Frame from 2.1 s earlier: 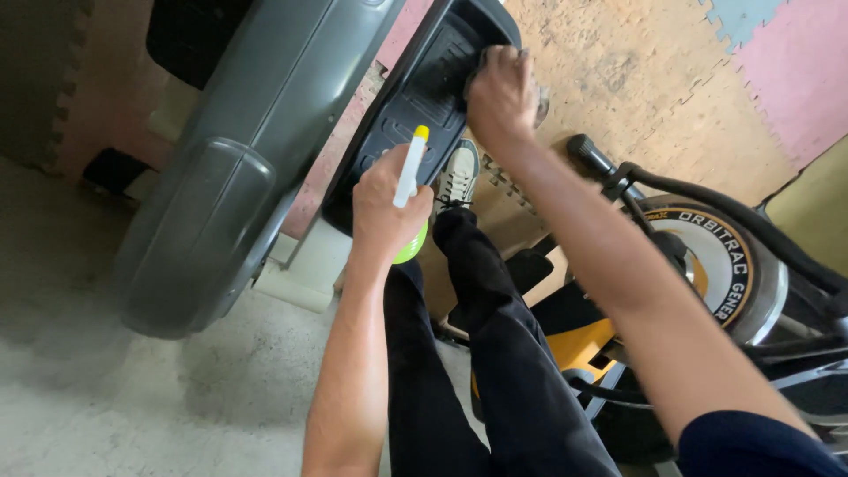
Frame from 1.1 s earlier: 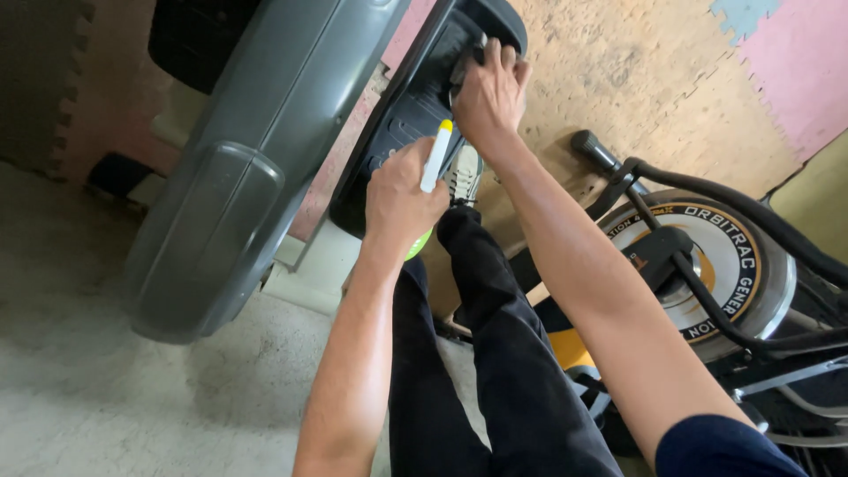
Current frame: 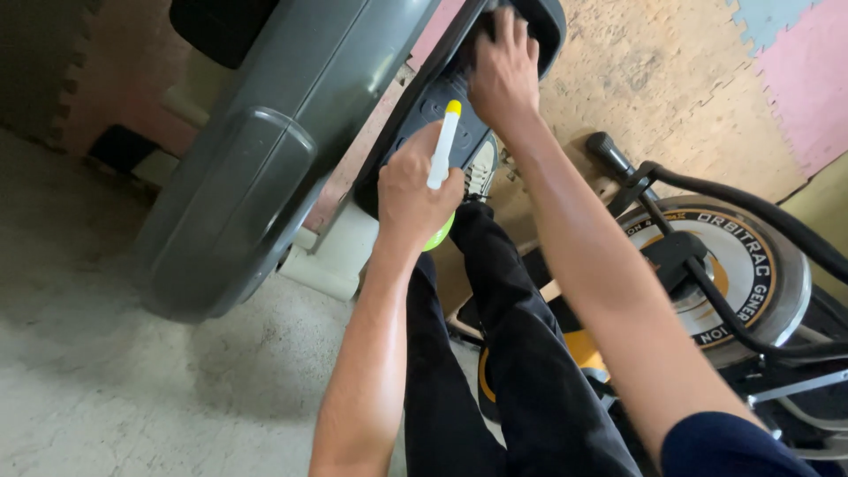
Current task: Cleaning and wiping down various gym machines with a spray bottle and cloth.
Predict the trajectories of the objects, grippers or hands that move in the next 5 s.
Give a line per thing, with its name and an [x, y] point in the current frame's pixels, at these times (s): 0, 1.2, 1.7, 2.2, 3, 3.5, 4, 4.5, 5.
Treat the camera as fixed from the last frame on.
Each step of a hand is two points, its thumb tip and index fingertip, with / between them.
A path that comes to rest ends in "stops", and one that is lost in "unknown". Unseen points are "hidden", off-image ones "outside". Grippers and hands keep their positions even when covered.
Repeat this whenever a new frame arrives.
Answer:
green spray bottle with white and yellow nozzle: [437, 183] [403, 223] [388, 239] [375, 245] [392, 258] [396, 269] [376, 285] [352, 289] [355, 305]
grey cleaning cloth: [488, 37] [485, 97] [441, 125] [450, 173] [439, 98] [446, 122] [418, 159] [429, 183] [411, 218]
left hand: [446, 161]/[446, 121] [415, 204]/[420, 164] [398, 223]/[402, 189] [383, 230]/[383, 203] [397, 244]/[397, 215] [396, 251]/[399, 220] [377, 269]/[384, 241] [359, 277]/[361, 247] [357, 294]/[358, 277]
right hand: [485, 66]/[485, 45] [492, 98]/[491, 77] [453, 146]/[434, 120] [450, 192]/[426, 168] [440, 101]/[439, 79] [454, 130]/[444, 105] [429, 170]/[419, 149] [436, 173]/[436, 161] [412, 209]/[401, 198]

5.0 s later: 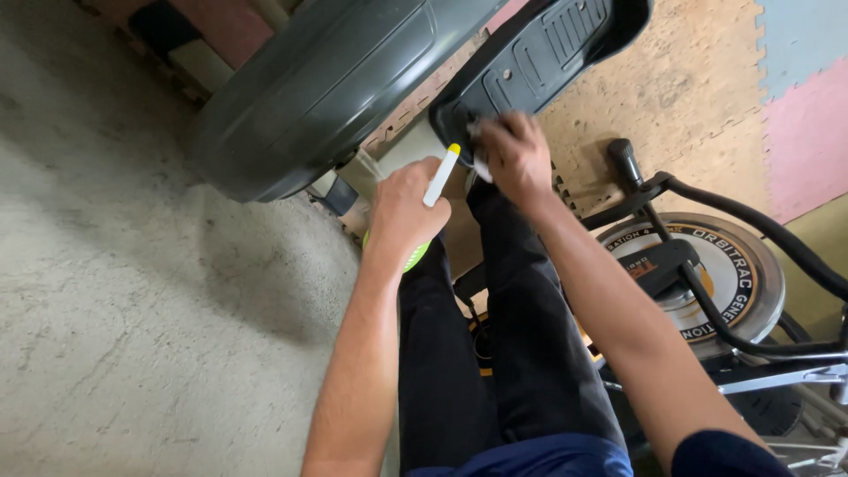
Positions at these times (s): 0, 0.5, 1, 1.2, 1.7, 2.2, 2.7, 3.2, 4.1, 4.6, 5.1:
green spray bottle with white and yellow nozzle: [427, 208] [423, 216] [412, 229] [419, 228] [435, 237] [390, 275] [349, 275] [400, 240] [462, 178] [488, 154] [491, 150]
grey cleaning cloth: [482, 146] [488, 162] [477, 180] [473, 172] [511, 209] [435, 149] [412, 146] [478, 97] [506, 77] [529, 55] [543, 44]
black ribbed elliptical foot pedal: [541, 58] [541, 58] [541, 58] [541, 58] [541, 58] [541, 58] [541, 58] [541, 58] [558, 32] [581, 15] [583, 14]
left hand: [432, 197]/[436, 181] [431, 204]/[432, 188] [417, 219]/[418, 201] [421, 214]/[423, 197] [433, 220]/[437, 203] [394, 261]/[393, 222] [352, 262]/[346, 215] [409, 232]/[384, 165] [466, 175]/[455, 106] [493, 150]/[482, 78] [500, 147]/[477, 77]
right hand: [485, 138]/[479, 124] [496, 142]/[500, 125] [472, 170]/[469, 151] [465, 158]/[464, 142] [493, 180]/[490, 166] [446, 143]/[450, 126] [418, 178]/[406, 149] [496, 93]/[511, 68] [506, 82]/[535, 48] [530, 58]/[558, 23] [559, 25]/outside

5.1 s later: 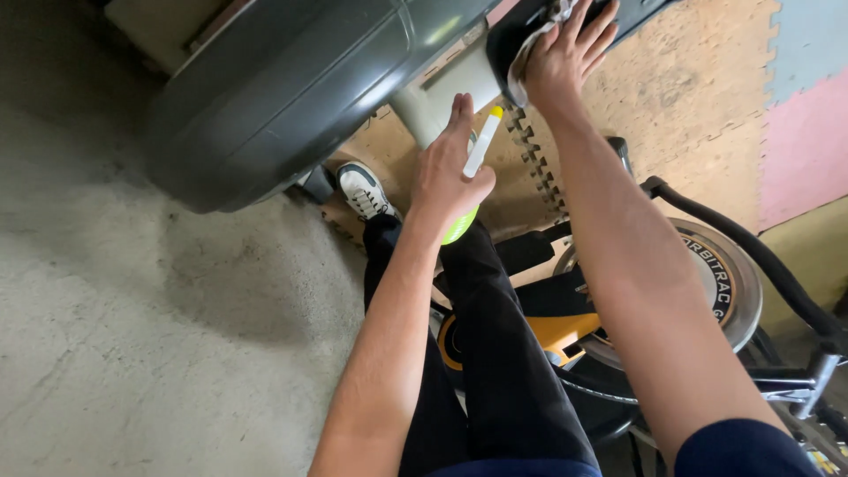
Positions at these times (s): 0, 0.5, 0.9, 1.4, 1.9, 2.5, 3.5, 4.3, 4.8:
green spray bottle with white and yellow nozzle: [469, 175] [442, 177] [359, 220] [325, 255] [364, 230] [388, 249] [416, 263] [411, 275] [391, 259]
grey cleaning cloth: [538, 46] [562, 11] [496, 7] [458, 145] [464, 133] [459, 128] [303, 185] [267, 173] [212, 161]
black ribbed elliptical foot pedal: [583, 20] outside outside [485, 44] [463, 65] [443, 68] [420, 125] stops
left hand: [479, 172]/[459, 93] [450, 163]/[451, 117] [367, 209]/[361, 162] [325, 240]/[315, 204] [362, 217]/[334, 190] [384, 241]/[356, 223] [412, 258]/[363, 248] [404, 270]/[362, 269] [384, 251]/[349, 256]
right hand: [557, 28]/outside outside outside [446, 119]/[453, 97] [458, 121]/[410, 105] [440, 110]/[406, 101] [316, 182]/[290, 183] [270, 167]/[253, 166] [262, 159]/[226, 170]

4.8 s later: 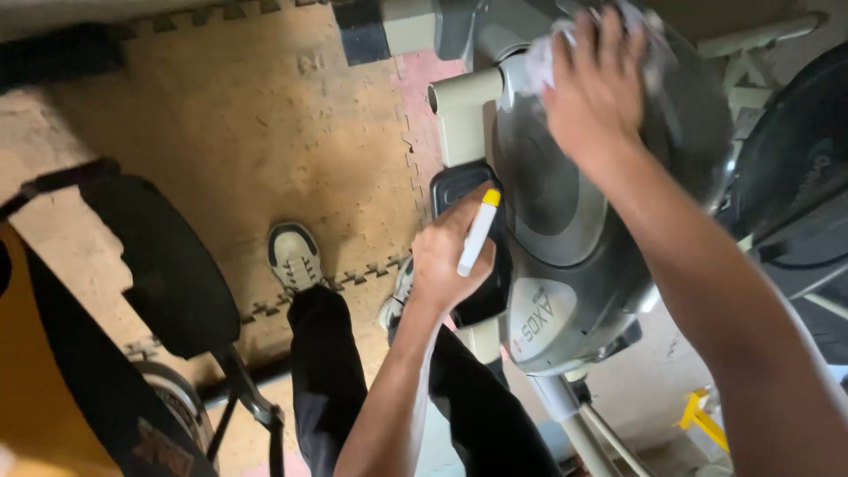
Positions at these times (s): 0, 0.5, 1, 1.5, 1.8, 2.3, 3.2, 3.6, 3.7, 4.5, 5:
green spray bottle with white and yellow nozzle: [470, 252] [470, 200] [470, 245] [478, 279] [475, 290] [470, 288] [471, 322] [512, 381] [514, 389] [492, 396] [506, 406]
grey cleaning cloth: [590, 53] [492, 22] [585, 216] [534, 136] [549, 250] [536, 190] [578, 266] [584, 265] [556, 299] [557, 281] [572, 361]
left hand: [476, 241]/[491, 194] [472, 194]/[487, 152] [477, 238]/[492, 197] [482, 272]/[496, 237] [479, 284]/[493, 253] [474, 283]/[485, 250] [476, 316]/[480, 280] [526, 376]/[532, 343] [529, 385]/[537, 352] [505, 398]/[504, 372] [511, 404]/[519, 372]
right hand: [545, 95]/[561, 44] [491, 22]/[500, 9] [564, 227]/[557, 189] [523, 174]/[518, 142] [554, 272]/[544, 240] [515, 224]/[517, 196] [582, 292]/[572, 271] [573, 299]/[562, 270] [558, 329]/[549, 301] [555, 312]/[542, 284] [552, 369]/[544, 361]

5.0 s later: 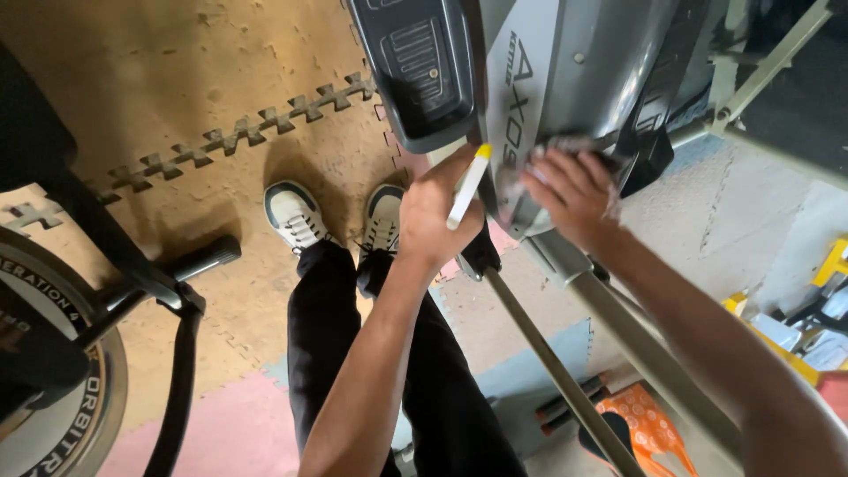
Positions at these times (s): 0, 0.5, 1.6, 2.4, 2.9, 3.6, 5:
green spray bottle with white and yellow nozzle: [460, 205] [447, 193] [409, 244] [432, 290] outside hidden hidden
grey cleaning cloth: [567, 166] [517, 65] [568, 128] [532, 232] [505, 285] hidden hidden
left hand: [467, 202]/[474, 147] [451, 186]/[461, 134] [420, 237]/[424, 187] [460, 282]/[462, 204] outside unknown
right hand: [540, 188]/[525, 171] [498, 100]/[488, 58] [586, 155]/[537, 136] [545, 249]/[520, 231] [536, 275]/[503, 263] unknown

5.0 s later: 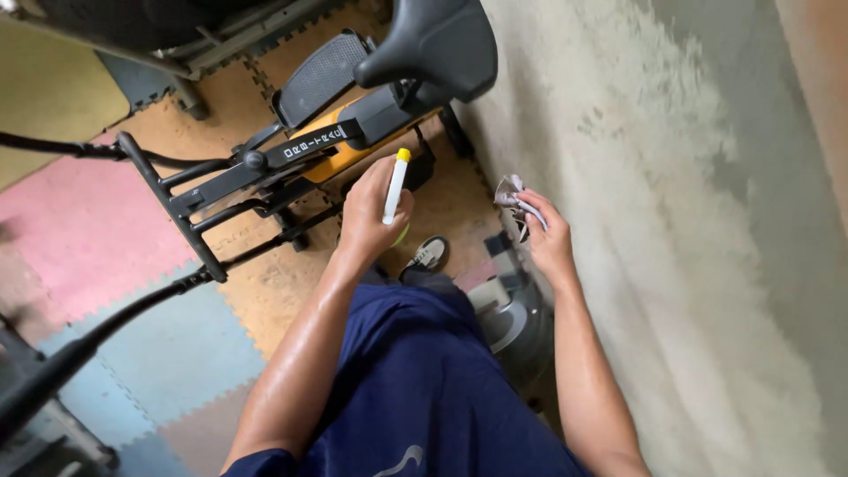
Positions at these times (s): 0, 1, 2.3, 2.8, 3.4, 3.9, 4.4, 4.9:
green spray bottle with white and yellow nozzle: [394, 203] [381, 118] [387, 86] [371, 109] [345, 140] [358, 130] [390, 111] [400, 138]
grey cleaning cloth: [517, 204] [488, 57] [467, 56] outside [387, 12] [456, 8] [468, 67] outside
left hand: [401, 193]/[402, 161] [390, 121]/[397, 77] [396, 81]/[384, 37] [385, 105]/[376, 55] [354, 135]/[347, 88] [366, 125]/[361, 78] [402, 109]/[389, 61] [406, 129]/[391, 93]
right hand: [529, 215]/[520, 196] [497, 83]/[497, 49] [465, 84]/[458, 47] [384, 16]/[389, 10] [379, 40]/outside [447, 39]/[438, 0] [466, 90]/[455, 57] outside

